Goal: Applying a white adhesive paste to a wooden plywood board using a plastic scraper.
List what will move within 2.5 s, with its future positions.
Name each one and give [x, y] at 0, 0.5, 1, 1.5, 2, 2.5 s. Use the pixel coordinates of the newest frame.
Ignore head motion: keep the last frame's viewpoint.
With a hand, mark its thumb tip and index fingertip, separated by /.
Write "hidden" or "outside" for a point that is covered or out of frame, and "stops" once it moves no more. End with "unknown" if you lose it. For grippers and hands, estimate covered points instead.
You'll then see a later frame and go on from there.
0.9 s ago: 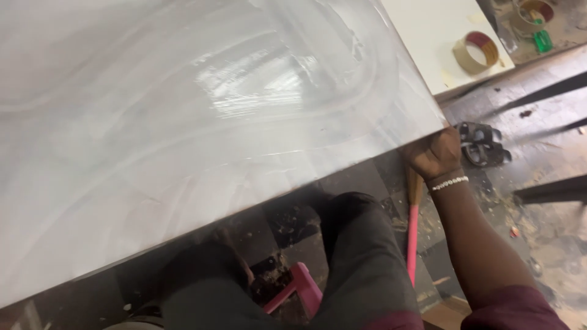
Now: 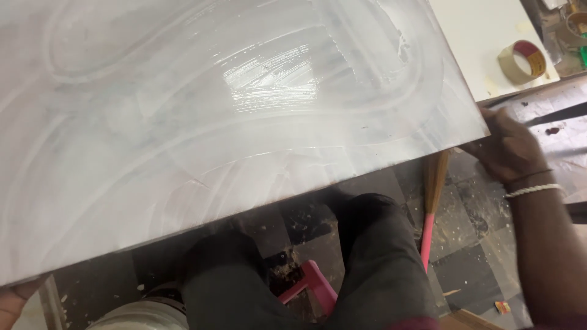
plywood board coated with white adhesive: [216, 87] [227, 78] [223, 84] [247, 76] [300, 126] [300, 126]
right hand: [491, 108]/[461, 104] [517, 79]/[473, 115] [503, 95]/[483, 125] [528, 107]/[481, 130] outside outside

